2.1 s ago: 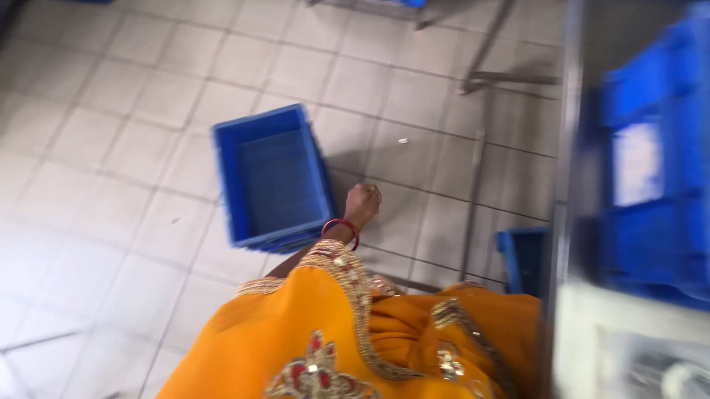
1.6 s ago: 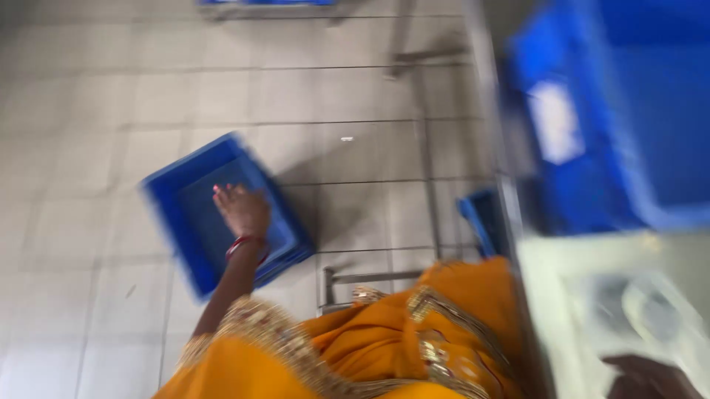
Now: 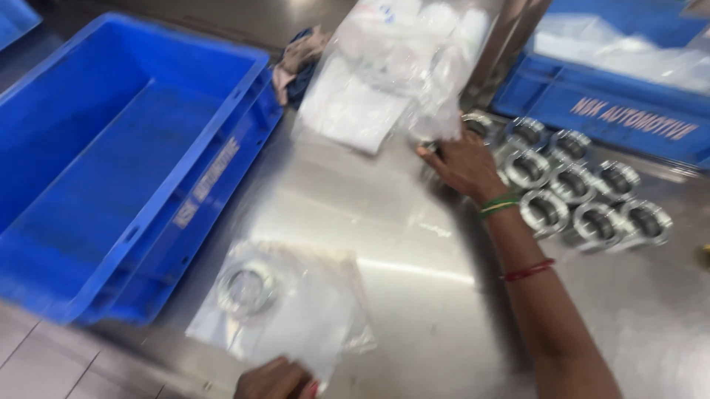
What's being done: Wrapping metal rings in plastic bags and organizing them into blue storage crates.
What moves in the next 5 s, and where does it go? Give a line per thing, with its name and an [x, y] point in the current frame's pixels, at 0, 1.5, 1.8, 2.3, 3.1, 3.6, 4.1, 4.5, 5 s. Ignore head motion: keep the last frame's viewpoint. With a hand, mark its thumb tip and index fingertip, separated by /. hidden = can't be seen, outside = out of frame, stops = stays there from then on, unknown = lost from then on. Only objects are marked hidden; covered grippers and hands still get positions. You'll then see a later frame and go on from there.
metal ring: hidden [433, 265] [433, 265] [436, 268] [415, 301] [339, 327] [354, 366] [364, 333] [403, 326]
clear plastic bag: hidden [276, 295] [290, 299] [295, 298] [298, 303] [294, 315] [361, 373] [383, 358] [404, 326]
left hand: [320, 381]/[306, 383] [360, 331]/[347, 321] [366, 345]/[355, 324] [336, 314]/[318, 308] [343, 325]/[340, 329] [319, 306]/[311, 314] [362, 368]/[375, 361] [360, 356]/[356, 314] [375, 396]/[365, 331]
right hand: [419, 153]/[429, 125] [391, 254]/[409, 230] [356, 281]/[358, 241] [427, 263]/[447, 229] [404, 308]/[429, 259] [347, 318]/[374, 301] [364, 364]/[373, 323] [395, 356]/[383, 359] [388, 320]/[417, 280]

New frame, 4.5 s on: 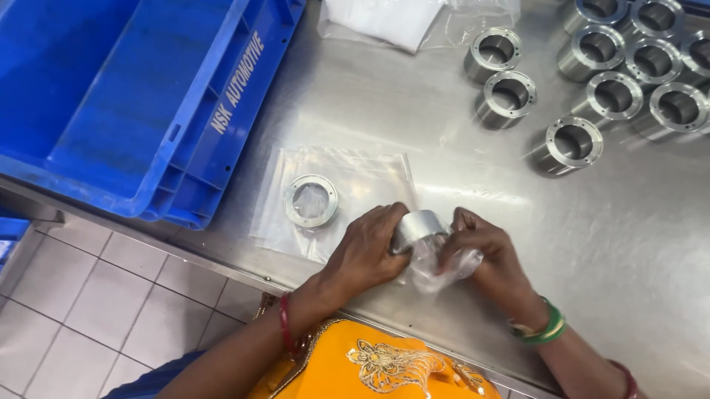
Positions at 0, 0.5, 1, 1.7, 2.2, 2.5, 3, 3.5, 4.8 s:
metal ring: [419, 232] [457, 225] [402, 105] stops
metal ring: [506, 99] [506, 99] [504, 97] [469, 217] [403, 226] [444, 249] [448, 229] [465, 182] [410, 152]
metal ring: [493, 54] [493, 54] [493, 54] [493, 54] [493, 54] [493, 54] [493, 54] [493, 54] [394, 214]
clear plastic bag: [438, 255] [457, 225] [403, 102] stops
clear plastic bag: hidden hidden [356, 207] [364, 214] [384, 231] [456, 253] [451, 235] [465, 179] [411, 149]
clear plastic bag: hidden hidden hidden hidden hidden hidden hidden [359, 207] [377, 216]
left hand: [414, 255]/[407, 217] [435, 284]/[420, 230] [388, 242]/[385, 241] [402, 225]/[400, 230] [397, 201]/[387, 204] [461, 272]/[460, 234] [453, 253]/[431, 223] [409, 273]/[403, 234] [365, 189]/[359, 196]
right hand: [447, 255]/[437, 257] [443, 219]/[472, 182] [462, 113]/[488, 90] [454, 232]/[472, 189] [403, 246]/[421, 199] [443, 274]/[447, 236] [450, 282]/[455, 240] [451, 158]/[461, 154] [398, 198]/[417, 181]

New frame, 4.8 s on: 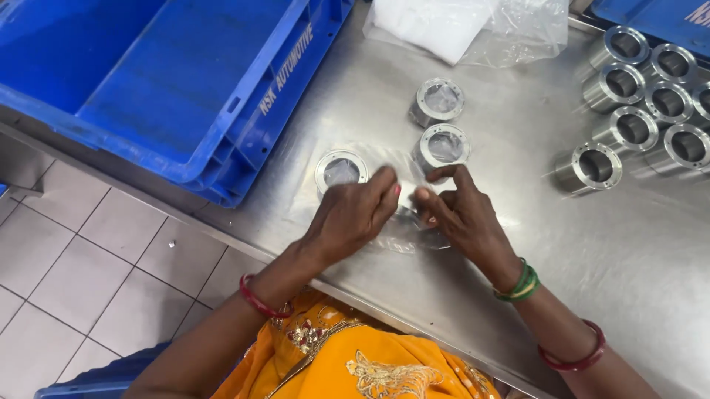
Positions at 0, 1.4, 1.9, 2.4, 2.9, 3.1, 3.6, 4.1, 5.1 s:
metal ring: [416, 211] [508, 169] [491, 94] stops
metal ring: [589, 168] [589, 168] [564, 186] [414, 234] [423, 237] [427, 239] [463, 223] [494, 167] [495, 153]
metal ring: [627, 131] [627, 131] [627, 131] [627, 131] [627, 131] [627, 131] [627, 131] [627, 131] [532, 208]
clear plastic bag: [399, 211] [508, 169] [493, 91] stops
clear plastic bag: hidden [381, 201] [384, 204] [388, 214] [434, 231] [455, 238] [463, 226] [495, 167] [497, 150]
clear plastic bag: hidden hidden hidden hidden [365, 183] [365, 183] [365, 183] [365, 183] [376, 197]
left hand: [395, 183]/[386, 190] [418, 248]/[415, 219] [399, 245]/[384, 241] [400, 218]/[393, 224] [473, 229]/[472, 212] [446, 262]/[445, 219] [463, 247]/[446, 219] [439, 240]/[429, 217] [414, 230]/[423, 221]
right hand: [420, 196]/[435, 184] [527, 153]/[527, 138] [522, 195]/[559, 161] [414, 253]/[433, 203] [419, 232]/[445, 203] [446, 253]/[449, 233] [442, 273]/[457, 225] [514, 139]/[526, 125] [497, 224]/[534, 165]

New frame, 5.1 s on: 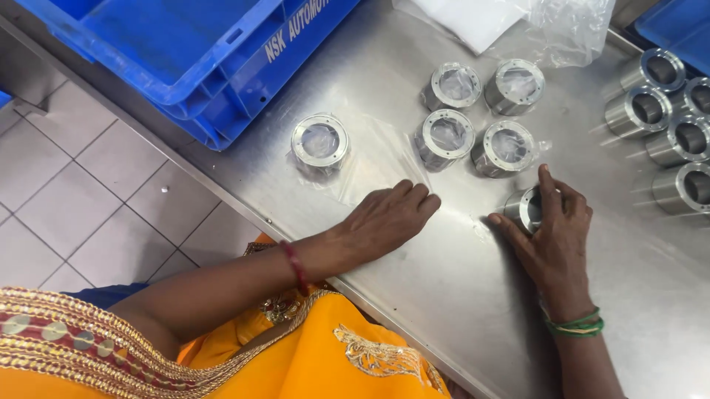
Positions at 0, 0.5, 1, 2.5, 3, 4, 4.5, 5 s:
metal ring: [319, 143] [319, 143] [319, 143] [319, 143] [336, 136] hidden hidden [262, 34]
metal ring: [445, 137] [445, 137] [445, 137] [445, 137] [445, 137] [447, 154] [395, 205] [284, 47]
metal ring: [505, 149] [505, 149] [505, 149] [505, 149] [505, 149] [489, 202] [425, 213] [318, 69]
metal ring: [530, 211] [495, 215] [453, 216] [419, 180] [529, 176] [519, 204] [443, 217] [320, 76]
clear plastic bag: [446, 134] [446, 134] [446, 134] [446, 134] [446, 134] [447, 154] [395, 205] [283, 47]
clear plastic bag: [508, 146] [508, 146] [508, 146] [508, 146] [508, 146] [489, 202] [425, 213] [318, 69]
clear plastic bag: [372, 166] [371, 168] [378, 167] [419, 184] [529, 177] [519, 205] [444, 218] [327, 79]
left hand: [404, 211]/[415, 204] [396, 224]/[394, 215] [411, 205]/[407, 205] [424, 209]/[408, 181] [370, 165]/[360, 97] [437, 190]/[461, 142] [377, 243]/[408, 166] [274, 87]/[309, 13]
right hand: [491, 223]/[543, 169] [452, 239]/[488, 177] [437, 233]/[460, 184] [403, 225]/[428, 183] [548, 146]/[556, 147] [475, 224]/[490, 183] [430, 238]/[435, 174] [320, 125]/[323, 24]

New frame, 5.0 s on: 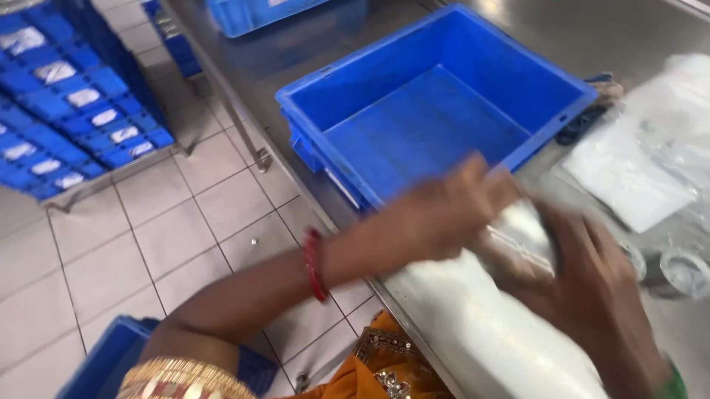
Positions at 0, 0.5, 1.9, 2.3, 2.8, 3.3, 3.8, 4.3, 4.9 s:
metal ring: [494, 211] [394, 176] [368, 171] stops
metal ring: [627, 264] [627, 264] [627, 264] [627, 264] [627, 264] [627, 264] [627, 264] [597, 251] [485, 243]
metal ring: [510, 225] [406, 186] [381, 186] stops
metal ring: [526, 242] [411, 207] [398, 201] stops
metal ring: [541, 257] [419, 222] [417, 216] stops
clear plastic bag: [627, 264] [627, 264] [627, 264] [627, 264] [627, 264] [627, 264] [627, 264] [597, 251] [485, 243]
clear plastic bag: [510, 225] [406, 186] [381, 186] stops
clear plastic bag: [526, 242] [411, 207] [398, 201] stops
clear plastic bag: [541, 257] [419, 222] [417, 216] stops
stack of clear plastic bags: [627, 175] [627, 175] [603, 184] [602, 192] [647, 214] [581, 360] [534, 352] [517, 304] [515, 308]
left hand: [461, 232]/[514, 189] [373, 197]/[410, 175] [387, 173]/[382, 158] [402, 178]/[400, 160] [418, 136]/[422, 117] [570, 327]/[538, 234] [492, 303]/[486, 289] [503, 317]/[518, 277] [495, 363]/[502, 341]
right hand: [493, 273]/[530, 204] [402, 200]/[425, 183] [606, 191]/[644, 178] [605, 199]/[643, 181] [661, 227]/[672, 209] [609, 389]/[599, 351] [550, 370]/[553, 341] [556, 263]/[598, 225] [489, 280]/[467, 240]

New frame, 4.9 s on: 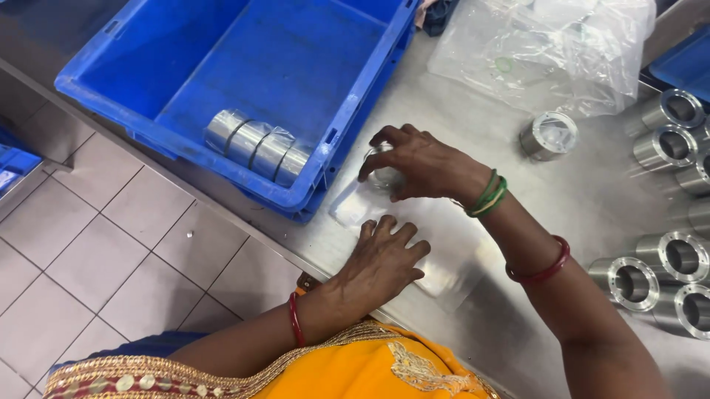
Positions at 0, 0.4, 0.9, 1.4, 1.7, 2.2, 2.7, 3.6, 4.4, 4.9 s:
metal ring: [383, 168] [395, 177] [395, 177] [395, 177] [395, 177] [395, 177] [395, 177] [395, 177] [395, 177] hidden
metal ring: [625, 284] [625, 284] [572, 293] [486, 262] [497, 260] [514, 257] [533, 246] [569, 192] stops
metal ring: hidden hidden outside outside outside outside outside [504, 282] [551, 234] hidden
clear plastic bag: [383, 168] [396, 176] [396, 176] [396, 176] [396, 176] [396, 176] [396, 176] [396, 176] [396, 176] hidden
clear plastic bag: hidden hidden [431, 229] [456, 242] [533, 272] [508, 268] [531, 246] [572, 190] stops
clear plastic bag: hidden hidden hidden hidden hidden hidden hidden [431, 245] [442, 247] [493, 272]
left hand: [419, 276]/[421, 255] [453, 315]/[455, 273] [461, 273]/[447, 266] [483, 251]/[467, 246] [548, 267]/[541, 257] [514, 276]/[500, 236] [458, 304]/[462, 266] [450, 262]/[440, 262] [460, 231]/[473, 158] [490, 257]/[500, 249]
right hand: [396, 203]/[366, 171] [589, 242]/[613, 210] [533, 295]/[574, 268] [487, 261]/[499, 255] [494, 272]/[519, 251] [494, 297]/[499, 271] [547, 215]/[556, 212] [486, 295]/[508, 265] [441, 282]/[480, 236] [522, 316]/[583, 283]

